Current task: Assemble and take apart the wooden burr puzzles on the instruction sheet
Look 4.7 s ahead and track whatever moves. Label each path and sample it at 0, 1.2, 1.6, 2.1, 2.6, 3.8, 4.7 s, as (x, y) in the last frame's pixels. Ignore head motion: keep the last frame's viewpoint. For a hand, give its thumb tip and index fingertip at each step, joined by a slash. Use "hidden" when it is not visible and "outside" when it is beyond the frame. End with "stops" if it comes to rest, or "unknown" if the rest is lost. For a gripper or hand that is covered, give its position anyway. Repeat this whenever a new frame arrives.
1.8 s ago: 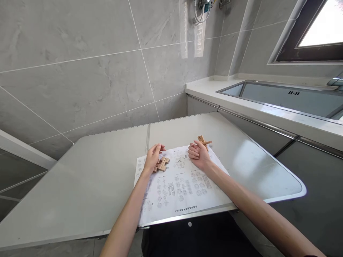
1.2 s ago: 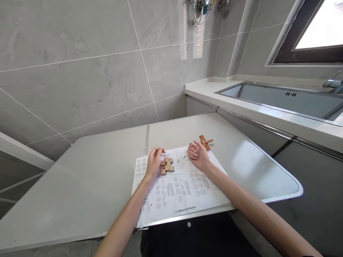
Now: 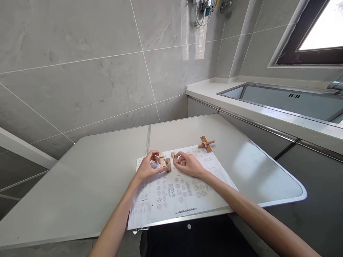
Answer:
light wooden burr puzzle: (162, 161) (168, 161) (168, 161) (168, 161) (160, 156) (171, 161) (173, 164)
left hand: (167, 168)/(161, 155) (176, 168)/(167, 155) (176, 169)/(167, 157) (177, 169)/(167, 159) (168, 158)/(159, 153) (177, 170)/(168, 157) (180, 173)/(173, 160)
right hand: (174, 165)/(175, 162) (175, 160)/(172, 156) (175, 159)/(173, 156) (175, 159)/(174, 155) (172, 175)/(168, 169) (178, 158)/(175, 158) (175, 161)/(174, 160)

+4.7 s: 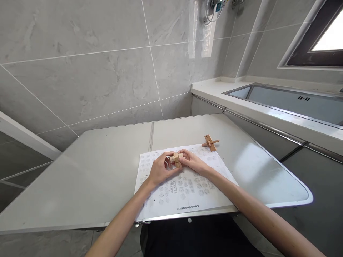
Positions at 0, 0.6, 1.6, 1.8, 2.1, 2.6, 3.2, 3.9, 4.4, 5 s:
light wooden burr puzzle: (176, 159) (177, 158) (197, 142) stops
left hand: (182, 168)/(175, 155) (181, 168)/(175, 152) (165, 152)/(161, 147) (165, 152)/(157, 144) (157, 150)/(145, 142) (145, 147)/(135, 143) (141, 147)/(133, 143) stops
right hand: (178, 156)/(176, 156) (179, 151)/(183, 166) (195, 139)/(197, 145) (193, 140)/(194, 146) (180, 152)/(186, 156) (177, 165)/(189, 163) (177, 158)/(190, 159) (188, 146)/(197, 152) (205, 137)/(204, 151) (207, 137)/(206, 148)

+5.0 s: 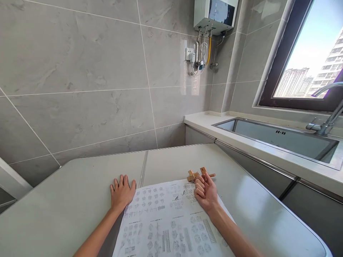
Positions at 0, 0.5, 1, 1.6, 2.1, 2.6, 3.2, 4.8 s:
brown notched slat marked 1: (204, 171) (203, 169) (179, 164) (164, 167) (168, 170) (171, 172) (166, 168) (150, 173)
brown slotted slat marked 2: hidden hidden (184, 182) (168, 186) (172, 189) (175, 192) (171, 185) (160, 193)
brown notched wooden slat: hidden hidden (183, 184) (165, 186) (157, 179) (161, 183) (148, 194) (144, 181)
left hand: (133, 182)/(125, 176) (134, 182)/(127, 177) (149, 183)/(149, 175) (166, 191)/(169, 179) (159, 185)/(156, 175) (164, 193)/(157, 176) (148, 204)/(149, 184) (154, 183)/(154, 196)
right hand: (205, 171)/(206, 184) (203, 169)/(203, 181) (176, 183)/(184, 196) (163, 189)/(162, 198) unknown

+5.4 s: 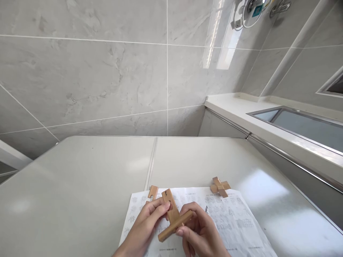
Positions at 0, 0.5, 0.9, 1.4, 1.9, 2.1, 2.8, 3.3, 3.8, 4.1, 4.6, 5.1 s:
brown notched slat marked 1: (170, 206) (155, 196) (162, 198) (168, 204) (170, 207) (171, 216) hidden hidden (142, 197) stops
brown slotted slat marked 2: (176, 226) (177, 229) (180, 222) (178, 218) (178, 218) (178, 219) (164, 209) (151, 197) stops
left hand: (169, 200)/(170, 212) (156, 187)/(159, 199) (162, 199)/(163, 208) (165, 202)/(164, 202) (170, 210)/(176, 194) (179, 227)/(180, 195) (168, 210)/(173, 190) (155, 197)/(157, 178) (163, 219)/(176, 225) (161, 238)/(166, 248) stops
right hand: (176, 230)/(180, 224) (180, 221)/(176, 217) (179, 213)/(176, 203) (178, 209)/(176, 200) (180, 210)/(177, 199) (181, 210)/(177, 199) (184, 213)/(175, 202) (194, 225)/(194, 233) (198, 222)/(200, 228) (197, 223)/(199, 230) (195, 226)/(199, 232) (194, 230)/(197, 237)

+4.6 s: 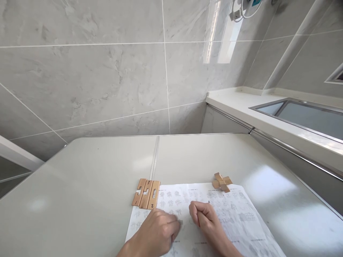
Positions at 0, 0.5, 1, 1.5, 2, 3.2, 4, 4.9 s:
light wooden burr puzzle: (221, 183) (221, 183) (221, 183) (221, 183) (221, 183) (223, 181) (200, 196) (184, 221)
left hand: (165, 232)/(169, 241) (166, 231)/(169, 241) (166, 230)/(170, 240) (166, 227)/(170, 239) (164, 225)/(169, 236) (162, 226)/(169, 237) (168, 219)/(174, 232) (195, 237)/(191, 206)
right hand: (197, 220)/(200, 225) (196, 223)/(199, 229) (196, 219)/(200, 225) (199, 210)/(209, 210) (206, 194)/(212, 197) (222, 176)/(222, 187) (193, 209)/(205, 218) (188, 228)/(187, 227)

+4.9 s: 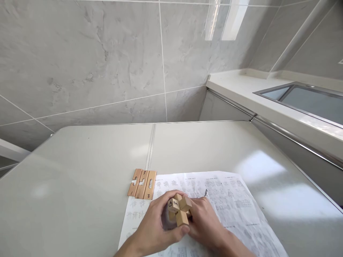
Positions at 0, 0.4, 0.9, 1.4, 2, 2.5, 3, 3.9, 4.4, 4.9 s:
light wooden burr puzzle: (180, 209) (173, 199) (173, 198) (172, 197) (172, 198) (180, 216) (166, 196) (173, 204) (176, 210) (177, 213)
light notched wooden block: hidden hidden hidden hidden hidden hidden (186, 185) (186, 201) hidden hidden
left hand: (191, 229)/(187, 197) (182, 213)/(176, 186) (183, 211)/(175, 189) (181, 207)/(172, 184) (182, 211)/(173, 183) (188, 234)/(181, 195) (174, 209)/(163, 179) (171, 196)/(186, 198) (192, 227)/(187, 211) (194, 236)/(184, 212)
right hand: (183, 216)/(183, 215) (178, 205)/(175, 205) (182, 205)/(179, 202) (178, 202)/(176, 197) (179, 204)/(176, 194) (189, 211)/(172, 197) (182, 196)/(185, 175) (178, 220)/(174, 187) (175, 226)/(168, 199) (178, 219)/(170, 196)

